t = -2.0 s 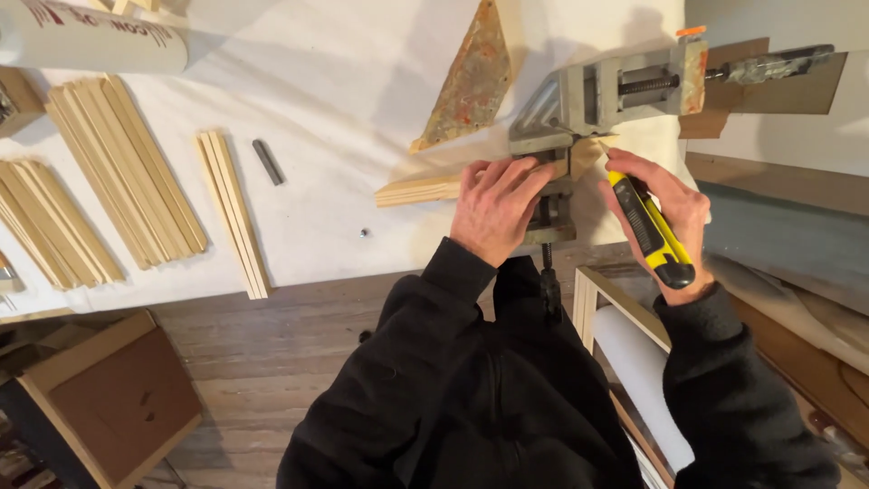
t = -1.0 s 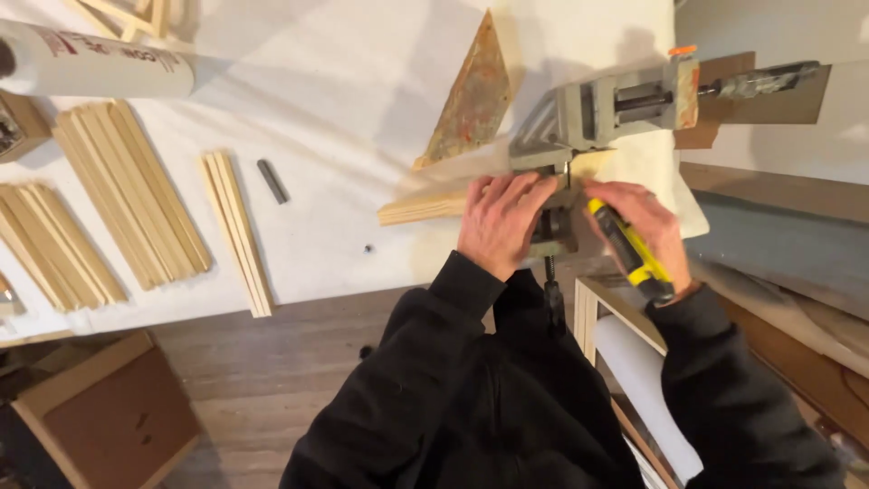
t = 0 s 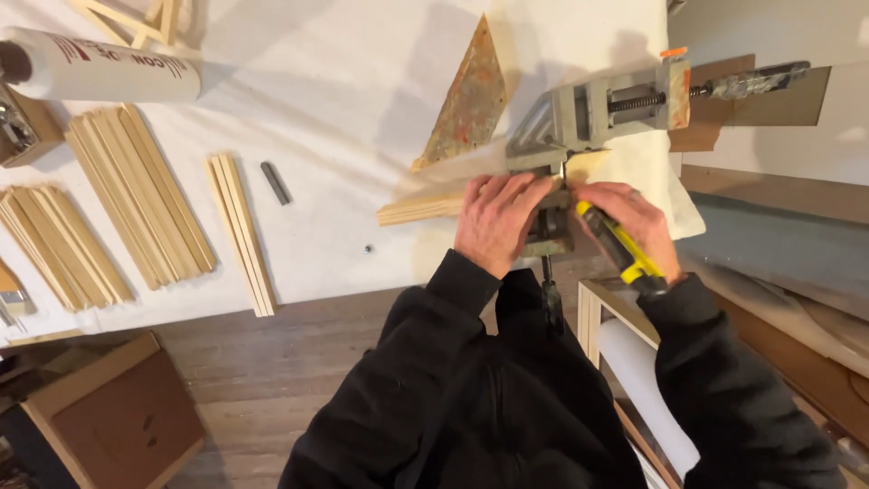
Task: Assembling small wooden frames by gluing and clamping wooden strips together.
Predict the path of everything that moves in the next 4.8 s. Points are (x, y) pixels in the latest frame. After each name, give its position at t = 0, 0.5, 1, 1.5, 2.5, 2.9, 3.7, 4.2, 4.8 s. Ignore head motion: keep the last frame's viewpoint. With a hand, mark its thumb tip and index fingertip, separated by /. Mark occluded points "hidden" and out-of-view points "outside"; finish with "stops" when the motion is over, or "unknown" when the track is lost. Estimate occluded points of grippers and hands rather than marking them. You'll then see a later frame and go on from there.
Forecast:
yellow and black utility knife: (615, 243) (614, 261) (617, 244) (702, 233) (464, 283) (299, 124) (229, 57) stops
left hand: (528, 205)/(550, 175) (528, 204)/(548, 177) (521, 205)/(541, 176) (526, 216)/(538, 179) (276, 451)/(301, 454) (252, 438)/(255, 430) (149, 268)/(145, 270) (146, 270)/(148, 273) (134, 265)/(121, 260)
right hand: (589, 212)/(587, 183) (595, 221)/(588, 195) (588, 210)/(587, 185) (624, 220)/(623, 203) (428, 308)/(426, 290) (318, 156)/(297, 113) (223, 254)/(217, 228) (218, 312)/(216, 293) (228, 327)/(233, 307)

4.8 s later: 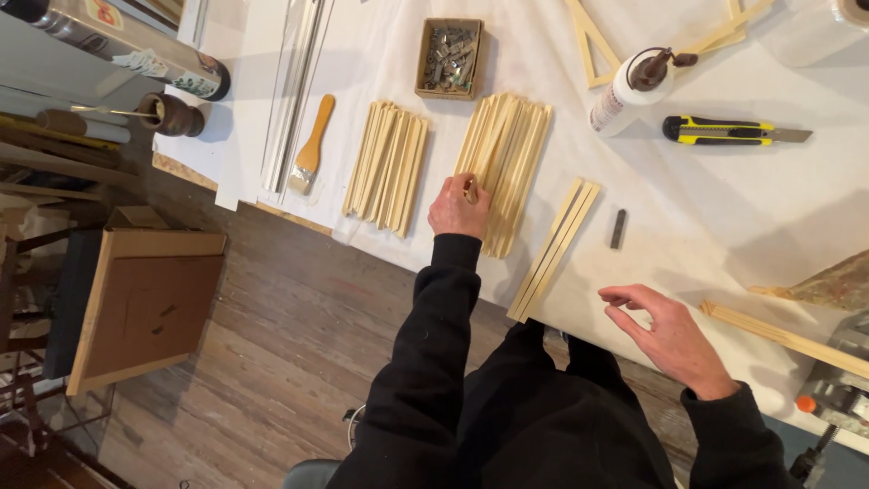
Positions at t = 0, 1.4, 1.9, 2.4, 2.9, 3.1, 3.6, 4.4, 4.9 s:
light wooden strip: (483, 152) (555, 227) (666, 222) (786, 311) (778, 336) (765, 334) (769, 337) (765, 334) (637, 308)
light wooden strip: (497, 152) (589, 242) (808, 346) (820, 330) (805, 343) (793, 341) (796, 342) (788, 339) (655, 309)
left hand: (477, 188)/(468, 176) (575, 269)/(568, 260) (623, 266)/(636, 234) (712, 342)/(766, 302) (794, 356)/(848, 313) (781, 348)/(851, 319) (797, 348)/(855, 325) (793, 346)/(848, 324) (666, 310)/(657, 268)
right hand: (607, 310)/(602, 293) (559, 319)/(558, 299) (848, 365)/outside (854, 327)/(867, 300) (847, 328)/(857, 301) (863, 332)/outside outside (866, 336)/outside (768, 194)/(708, 199)

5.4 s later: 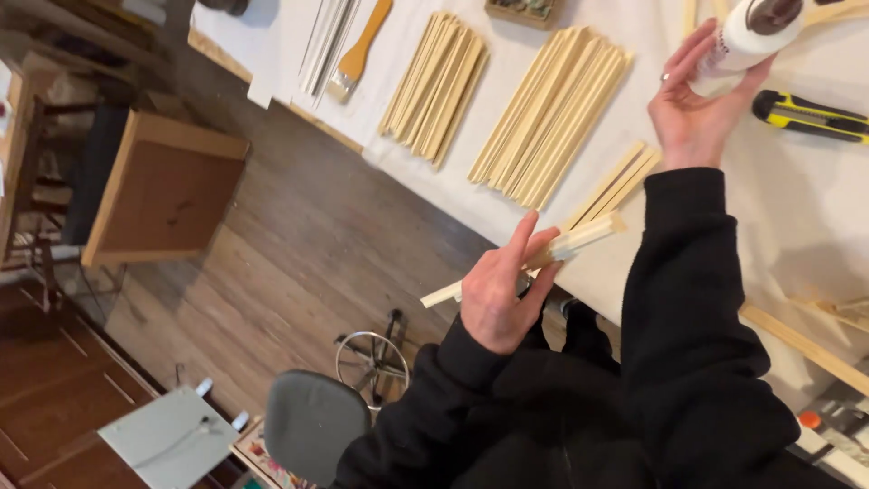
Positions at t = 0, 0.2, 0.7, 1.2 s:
white glue bottle with brown nozzle: (737, 45) (756, 74) outside outside
light wooden strip: (520, 258) (525, 253) (636, 272) (681, 306)
light wooden strip: (538, 259) (543, 254) (657, 282) (704, 322)
left hand: (549, 261)/(523, 207) (563, 259)/(541, 202) (679, 296)/(703, 260) (720, 338)/(755, 305)
right hand: (773, 48)/(701, 28) (836, 56)/(736, 55) outside outside

